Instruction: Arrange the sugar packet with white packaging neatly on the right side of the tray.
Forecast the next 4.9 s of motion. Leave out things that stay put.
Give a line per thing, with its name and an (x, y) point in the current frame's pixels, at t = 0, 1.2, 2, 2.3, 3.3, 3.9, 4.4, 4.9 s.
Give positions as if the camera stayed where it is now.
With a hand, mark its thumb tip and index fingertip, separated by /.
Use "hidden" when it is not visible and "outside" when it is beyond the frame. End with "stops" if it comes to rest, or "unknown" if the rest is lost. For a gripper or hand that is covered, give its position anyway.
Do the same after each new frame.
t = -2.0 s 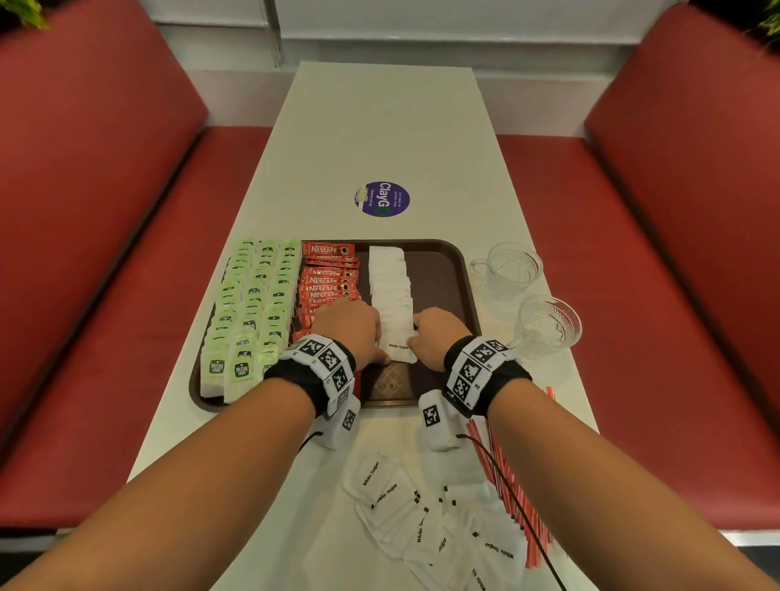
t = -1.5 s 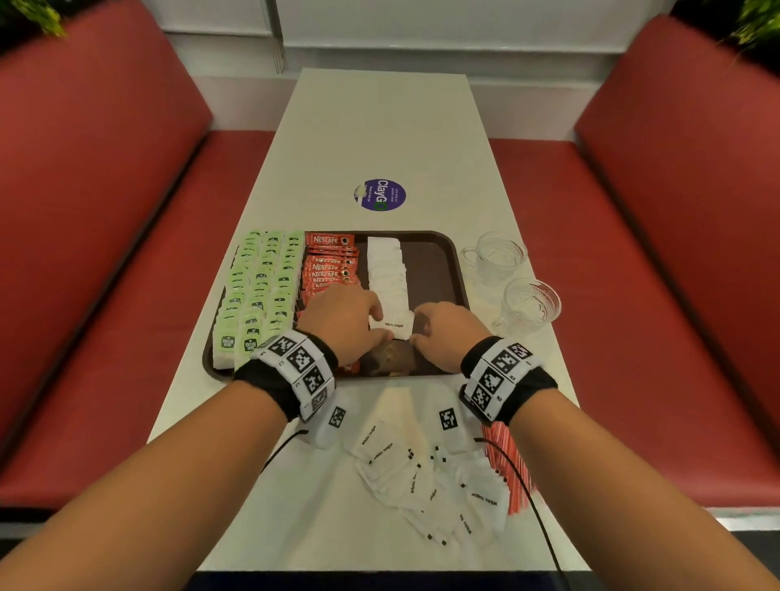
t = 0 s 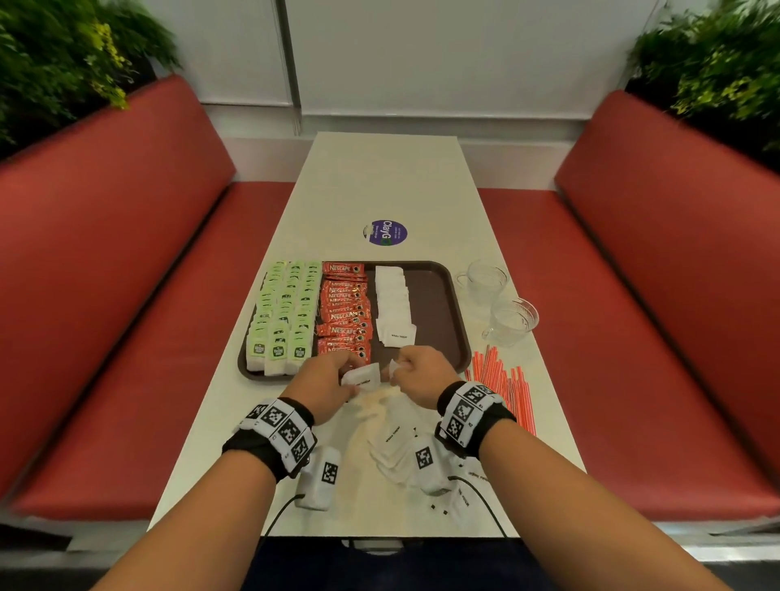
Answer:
white sugar packet: (362, 377) (400, 343) (402, 335) hidden hidden hidden hidden hidden
white sugar packet: (394, 368) (418, 340) (398, 314) (399, 339) (402, 348) (402, 348) (402, 348) hidden
white sugar packet: hidden (394, 437) (394, 437) (394, 437) hidden (380, 411) (386, 393) (396, 356)
white sugar packet: hidden hidden hidden hidden hidden (398, 424) (421, 384) (424, 356)
left hand: (357, 389)/(365, 369) (394, 339)/(373, 334) (401, 321)/(392, 331) (392, 333)/(389, 337) (400, 439)/(387, 405) (383, 425)/(377, 413) (383, 389)/(387, 385) (385, 359)/(385, 347)
right hand: (399, 374)/(408, 376) (415, 342)/(413, 350) (406, 309)/(406, 320) (415, 330)/(415, 328) (412, 443)/(422, 417) (402, 432)/(405, 428) (419, 393)/(421, 390) (413, 359)/(415, 348)

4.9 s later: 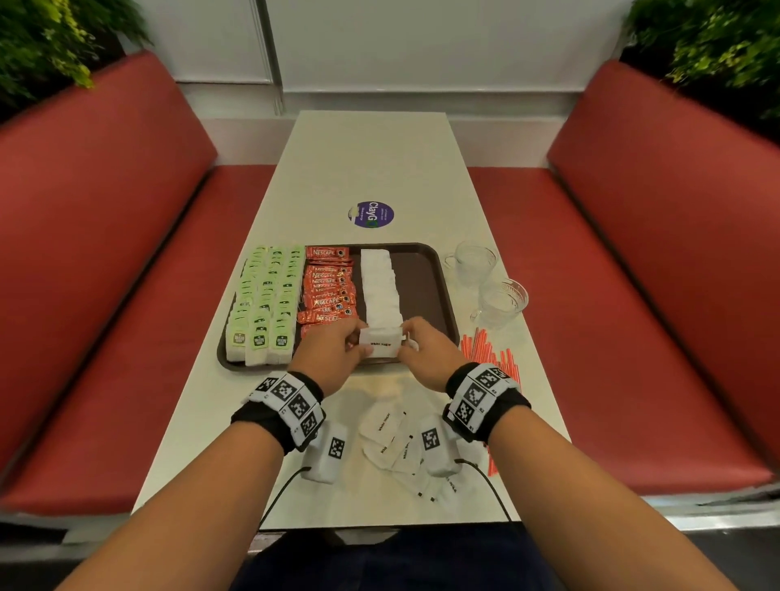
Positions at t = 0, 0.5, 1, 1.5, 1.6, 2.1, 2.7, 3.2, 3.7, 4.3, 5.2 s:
white sugar packet: (380, 342) (388, 327) (397, 333) hidden hidden hidden hidden hidden hidden hidden hidden
white sugar packet: (408, 341) (422, 319) (420, 320) (397, 319) (390, 327) (387, 335) (386, 333) stops
left hand: (368, 345)/(368, 333) (378, 337)/(371, 326) (393, 339)/(393, 330) (395, 317)/(396, 313) (384, 327)/(384, 318) (381, 330)/(363, 324) (380, 340)/(366, 322) (382, 329)/(368, 319) (429, 447)/(427, 417) (413, 467)/(413, 420) (400, 413)/(396, 393)
right hand: (398, 345)/(400, 333) (423, 321)/(426, 324) (426, 312)/(428, 317) (408, 317)/(409, 317) (408, 318)/(405, 319) (410, 339)/(395, 342) (407, 332)/(401, 340) (407, 330)/(403, 324) (435, 433)/(446, 406) (438, 461)/(438, 422) (416, 376)/(410, 371)

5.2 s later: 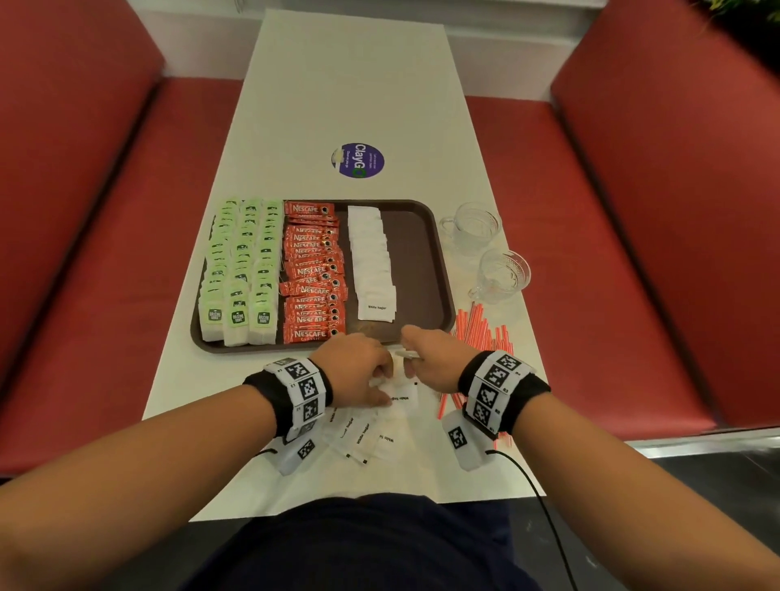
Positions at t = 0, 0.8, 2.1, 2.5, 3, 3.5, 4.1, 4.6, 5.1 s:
white sugar packet: (383, 380) (386, 327) (378, 301) (381, 290) (377, 294) (377, 294) hidden hidden hidden
white sugar packet: (408, 355) (413, 333) (399, 306) (395, 291) (389, 267) (379, 299) (380, 309) (379, 310) hidden
white sugar packet: hidden hidden hidden hidden hidden hidden (401, 294) (391, 285) (380, 309)
left hand: (395, 399)/(389, 376) (391, 337)/(398, 330) (378, 317)/(357, 311) (386, 302)/(365, 296) (392, 281)/(381, 273) (369, 309)/(367, 307) (378, 315)/(358, 309) (391, 299)/(374, 282) (368, 293)/(370, 293)
right hand: (411, 361)/(406, 356) (387, 342)/(402, 342) (396, 305)/(398, 309) (397, 273)/(402, 288) (398, 238)/(373, 252) (412, 266)/(404, 281) (399, 291)/(403, 310) (398, 275)/(392, 275) (399, 300)/(399, 301)

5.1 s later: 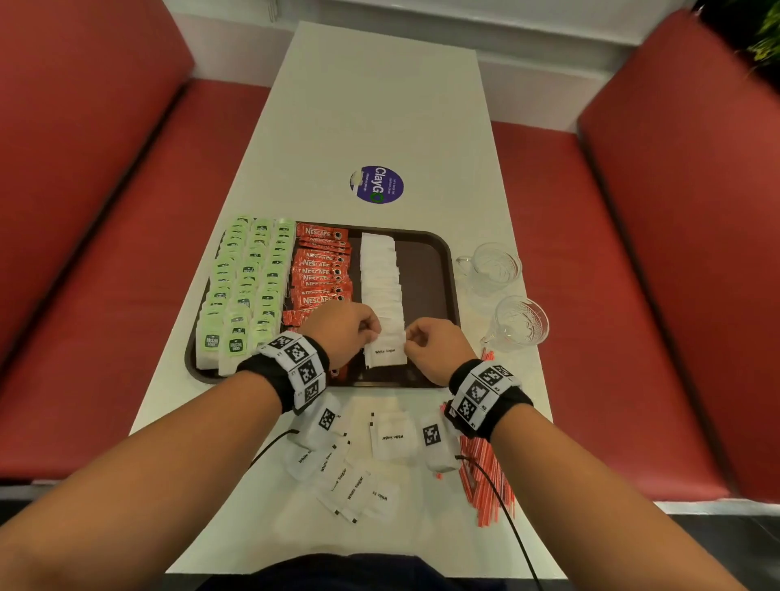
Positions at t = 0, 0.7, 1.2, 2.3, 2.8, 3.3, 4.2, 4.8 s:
white sugar packet: (394, 436) (394, 436) (394, 436) (407, 433) (395, 365) (387, 345) (390, 359) hidden
white sugar packet: hidden hidden hidden (430, 389) (428, 367) (428, 344) (397, 338) (389, 362)
left hand: (374, 332)/(377, 332) (386, 356)/(375, 341) (381, 385)/(374, 374) (401, 447)/(410, 416) (405, 375)/(388, 373) (377, 355)/(370, 340) (393, 342)/(390, 336) (381, 369)/(373, 358)
right hand: (407, 342)/(406, 344) (407, 339)/(397, 347) (395, 381)/(400, 368) (432, 395)/(422, 387) (403, 366)/(405, 369) (421, 343)/(430, 344) (408, 338)/(410, 338) (409, 356)/(404, 363)

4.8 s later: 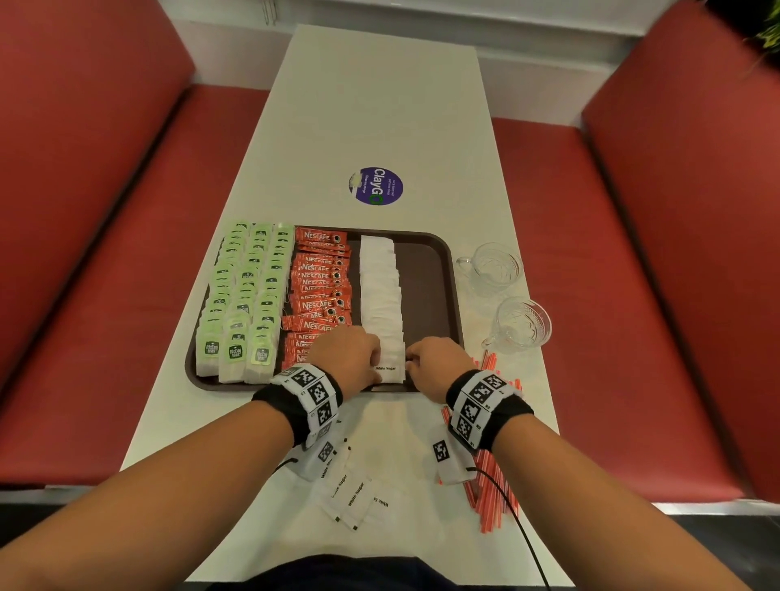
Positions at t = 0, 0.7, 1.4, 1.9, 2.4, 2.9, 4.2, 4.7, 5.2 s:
white sugar packet: (389, 367) (359, 370) (370, 370) (379, 359) (373, 356) (379, 357) hidden hidden hidden
white sugar packet: hidden (331, 423) (331, 423) (331, 423) (328, 432) hidden (383, 367) (386, 363) (389, 365)
white sugar packet: hidden hidden hidden hidden hidden hidden (391, 407) (419, 340) (414, 332)
left hand: (381, 373)/(373, 362) (323, 394)/(325, 379) (325, 427)/(332, 391) (328, 424)/(335, 392) (326, 442)/(323, 413) (289, 404)/(284, 406) (380, 347)/(379, 351) (378, 369)/(360, 350) (395, 348)/(378, 322)
right hand: (409, 360)/(405, 366) (369, 365)/(381, 336) (395, 366)/(387, 356) (379, 367)/(388, 335) (374, 362)/(379, 341) (330, 431)/(341, 411) (392, 399)/(388, 393) (425, 337)/(426, 335) (419, 330)/(419, 328)

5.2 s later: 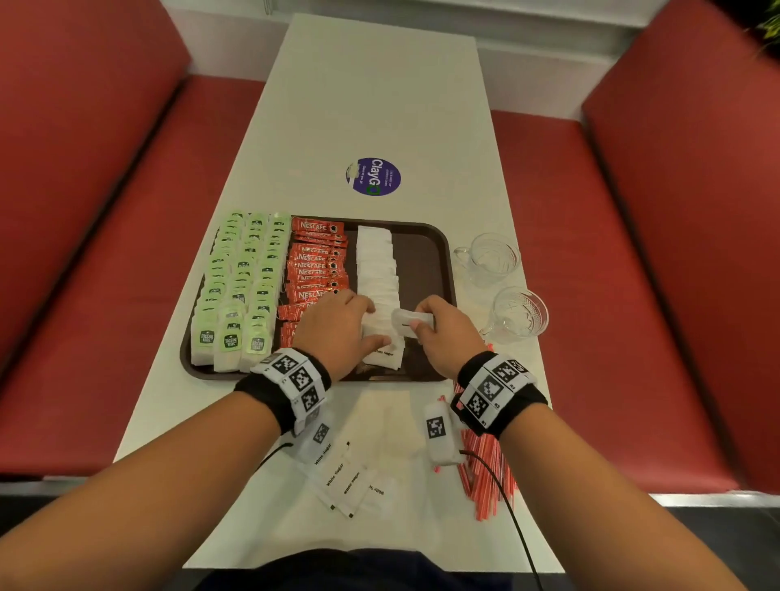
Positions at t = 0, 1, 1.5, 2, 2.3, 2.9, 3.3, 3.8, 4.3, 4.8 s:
white sugar packet: (411, 320) (391, 353) (379, 358) (379, 358) (379, 358) hidden hidden hidden hidden hidden
white sugar packet: (352, 485) (352, 485) (352, 485) (358, 457) (362, 414) (367, 381) (385, 348) (391, 358) hidden hidden
white sugar packet: (379, 494) hidden hidden hidden (401, 413) (403, 361) (426, 339) (426, 339) (409, 338) (387, 342)
left hand: (391, 337)/(374, 311) (389, 358)/(378, 349) (355, 457)/(355, 426) (369, 469)/(364, 438) (373, 419)/(376, 405) (384, 359)/(385, 348) (378, 337)/(381, 334) (390, 362)/(381, 349) (401, 359)/(396, 331) (379, 358)/(370, 343)
right hand: (415, 319)/(416, 317) (371, 500)/(385, 450) (377, 490)/(387, 455) (390, 450)/(397, 442) (401, 428)/(393, 414) (386, 367)/(389, 368) (417, 345)/(422, 331) (424, 338)/(423, 340) (419, 334)/(414, 332) (426, 334)/(417, 328)

